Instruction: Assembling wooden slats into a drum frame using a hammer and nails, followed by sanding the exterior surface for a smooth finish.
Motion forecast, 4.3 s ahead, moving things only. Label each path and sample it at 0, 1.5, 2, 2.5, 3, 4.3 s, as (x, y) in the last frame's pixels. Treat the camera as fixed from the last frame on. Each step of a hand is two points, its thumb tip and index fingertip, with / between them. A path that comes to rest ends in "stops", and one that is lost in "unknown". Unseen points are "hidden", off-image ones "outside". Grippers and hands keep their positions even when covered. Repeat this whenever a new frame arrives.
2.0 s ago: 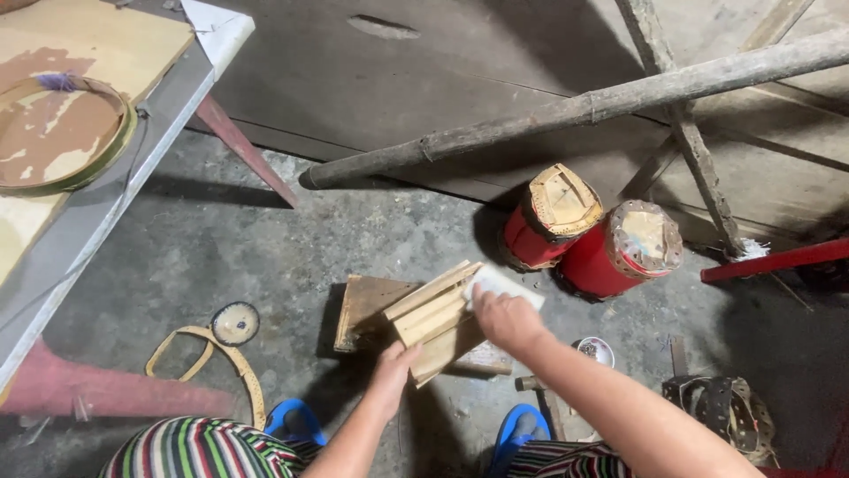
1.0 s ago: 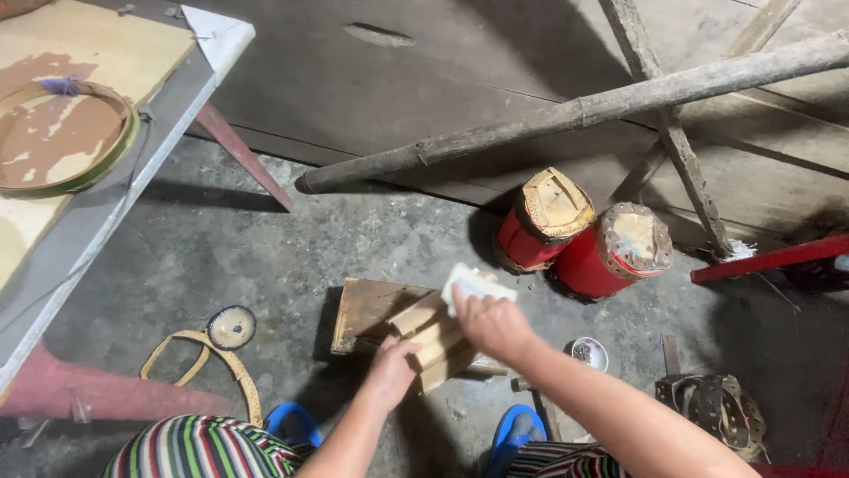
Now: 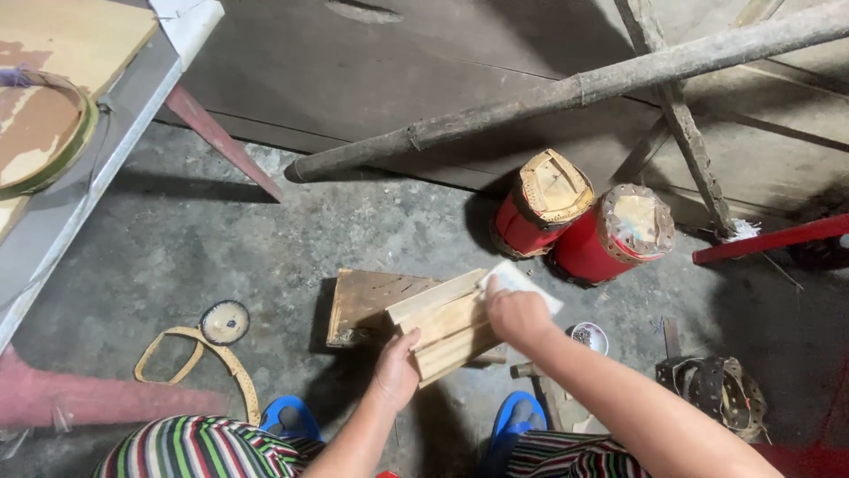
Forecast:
wooden slat drum frame: (446, 327) (459, 310) (449, 326) (431, 330) (444, 329) (434, 333)
piece of sandpaper: (520, 285) (449, 313) (530, 266) (487, 294) (502, 276) (482, 304)
right hand: (497, 309)/(495, 280) (455, 347)/(427, 317) (547, 293)/(525, 253) (481, 333)/(457, 307) (522, 310)/(482, 272) (468, 341)/(459, 309)

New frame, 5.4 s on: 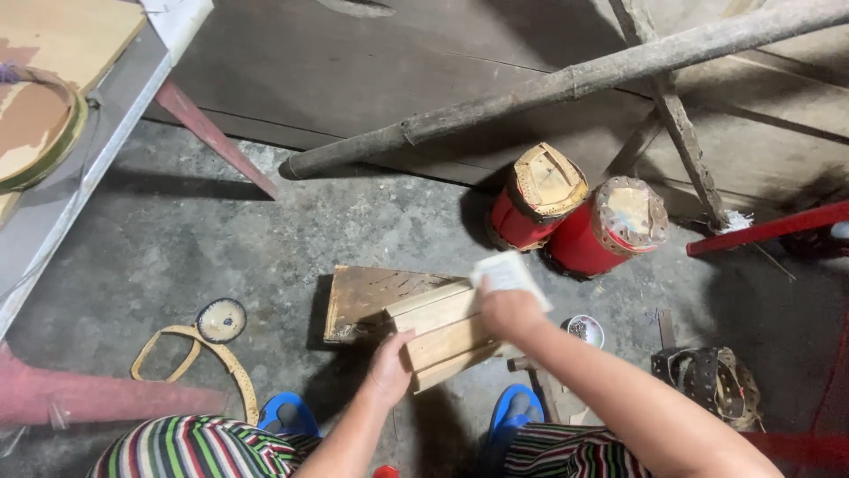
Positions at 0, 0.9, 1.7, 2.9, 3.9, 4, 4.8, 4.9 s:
wooden slat drum frame: (444, 333) (452, 299) (454, 308) (445, 333) (428, 318) (437, 304) (422, 324) (426, 320)
piece of sandpaper: (508, 279) (434, 318) (435, 322) (436, 307) (440, 298) (425, 315) (471, 272) (497, 260)
left hand: (414, 331)/(421, 327) (411, 355)/(418, 329) (415, 360)/(429, 348) (416, 342)/(423, 335) (402, 345)/(409, 330) (402, 343)/(410, 329) (395, 319)/(400, 319) (394, 319)/(401, 318)
right hand: (487, 309)/(484, 280) (439, 354)/(414, 324) (442, 363)/(415, 335) (441, 355)/(420, 322) (446, 337)/(423, 308) (435, 348)/(409, 323) (454, 318)/(454, 281) (488, 292)/(479, 264)

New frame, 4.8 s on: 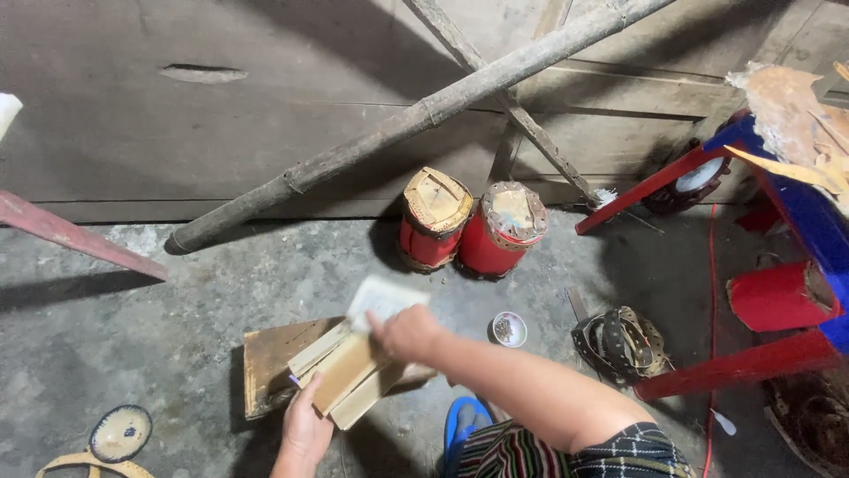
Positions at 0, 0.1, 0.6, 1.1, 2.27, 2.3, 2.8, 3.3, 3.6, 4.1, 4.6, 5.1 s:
wooden slat drum frame: (350, 368) (353, 362) (345, 371) (378, 337) (364, 356) (364, 356) (361, 363) (360, 364) (363, 362) (376, 356) (363, 367) (365, 367)
piece of sandpaper: (385, 303) (407, 285) (378, 304) (346, 348) (397, 279) (396, 279) (358, 311) (364, 308) (369, 303) (402, 273) (352, 323) (356, 317)
left hand: (319, 372)/(326, 369) (319, 372)/(328, 368) (324, 379)/(329, 367) (337, 383)/(337, 366) (343, 376)/(338, 363) (344, 376)/(338, 363) (355, 386)/(353, 374) (354, 384)/(352, 373) (353, 385)/(351, 373) (354, 382)/(349, 370) (351, 390)/(351, 378) (354, 388)/(353, 379)
right hand: (377, 353)/(372, 316) (404, 318)/(391, 293) (376, 352)/(366, 321) (367, 383)/(335, 366) (397, 315)/(403, 319) (392, 316)/(400, 321) (364, 349)/(370, 350) (370, 345)/(373, 345) (371, 338)/(376, 338) (407, 295)/(413, 297) (363, 358)/(363, 359) (365, 353)/(366, 355)

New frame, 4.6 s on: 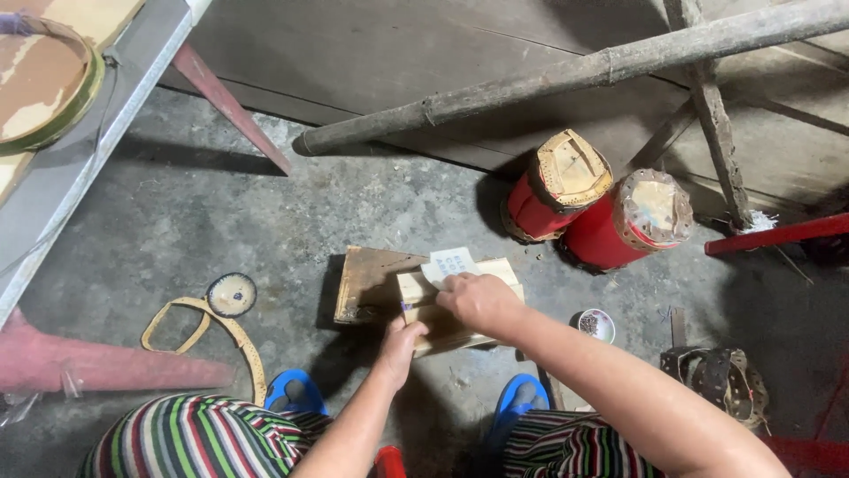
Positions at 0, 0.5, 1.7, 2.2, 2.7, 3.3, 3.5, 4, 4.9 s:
wooden slat drum frame: (446, 312) (447, 312) (455, 307) (449, 300) (464, 282) (467, 290) (463, 297) (438, 301) (473, 285)
piece of sandpaper: (450, 267) (458, 263) (477, 248) (494, 282) (451, 298) (447, 294) (451, 287) (490, 265) (465, 282)
left hand: (430, 329)/(431, 317) (433, 328)/(432, 319) (437, 324)/(433, 312) (435, 316)/(432, 302) (422, 293)/(431, 297) (407, 292)/(427, 296) (413, 294)/(423, 296) (409, 288)/(412, 288) (478, 331)/(469, 280)
right hand: (452, 304)/(450, 304) (456, 300)/(456, 302) (482, 276)/(463, 245) (478, 329)/(479, 321) (429, 351)/(431, 333) (460, 348)/(421, 319) (483, 324)/(470, 299) (472, 321)/(469, 290) (513, 295)/(514, 290)

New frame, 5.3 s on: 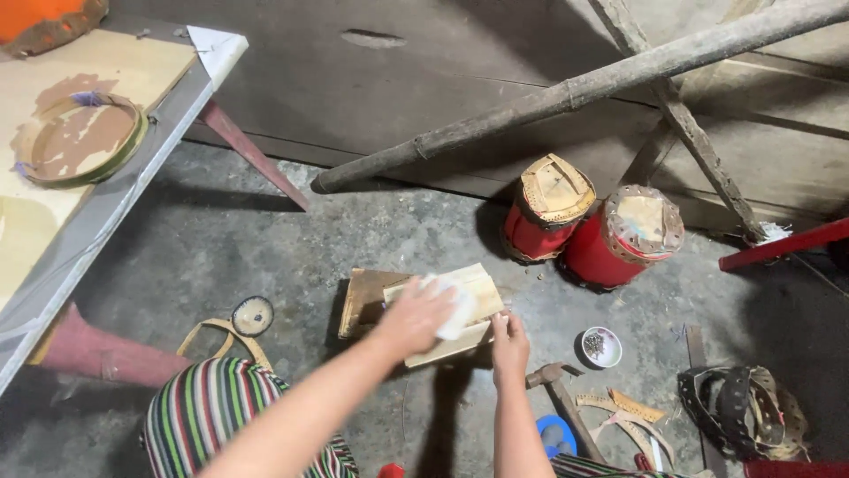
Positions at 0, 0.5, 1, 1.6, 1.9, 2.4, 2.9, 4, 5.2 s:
wooden slat drum frame: (458, 313) (456, 329) (449, 306) (417, 308) (430, 315) (413, 304) (413, 302) (412, 313) (439, 303)
piece of sandpaper: (448, 304) (468, 292) (409, 258) (460, 314) (413, 284) (447, 310) (438, 309) (458, 327) (410, 276)
left hand: (440, 324)/(454, 306) (460, 319)/(472, 291) (399, 273)/(412, 265) (444, 334)/(470, 316) (401, 298)/(408, 288) (440, 335)/(459, 311) (426, 328)/(453, 306) (442, 350)/(476, 341) (419, 301)/(422, 268)
right hand: (496, 315)/(498, 311) (487, 311)/(494, 315) (496, 318)/(491, 325) (466, 338)/(464, 325) (459, 333)/(455, 332) (464, 334)/(462, 332) (464, 331)/(461, 327) (494, 318)/(464, 314) (457, 337)/(454, 337)

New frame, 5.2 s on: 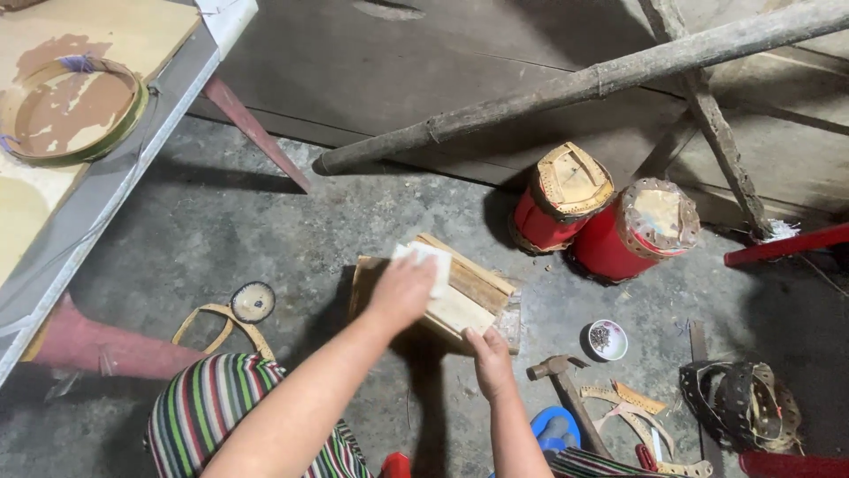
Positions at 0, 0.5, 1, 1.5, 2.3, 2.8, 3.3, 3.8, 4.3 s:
wooden slat drum frame: (451, 295) (440, 285) (437, 283) (450, 296) (451, 304) (453, 299) (451, 284) (450, 292) (447, 291)
piece of sandpaper: (424, 267) (475, 310) (478, 311) (439, 271) (458, 281) (434, 265) (444, 278) (410, 258) (406, 253)
left hand: (434, 293)/(437, 259) (456, 333)/(490, 314) (463, 336)/(487, 326) (427, 292)/(447, 270) (453, 265)/(456, 267) (448, 261)/(431, 279) (444, 298)/(456, 279) (414, 281)/(430, 259) (411, 275)/(425, 254)
right hand: (469, 330)/(466, 330) (470, 336)/(467, 326) (465, 339)/(461, 330) (463, 336)/(458, 328) (484, 324)/(487, 334) (495, 302)/(495, 304) (471, 309)/(471, 291) (471, 328)/(474, 320) (472, 331)/(471, 321)

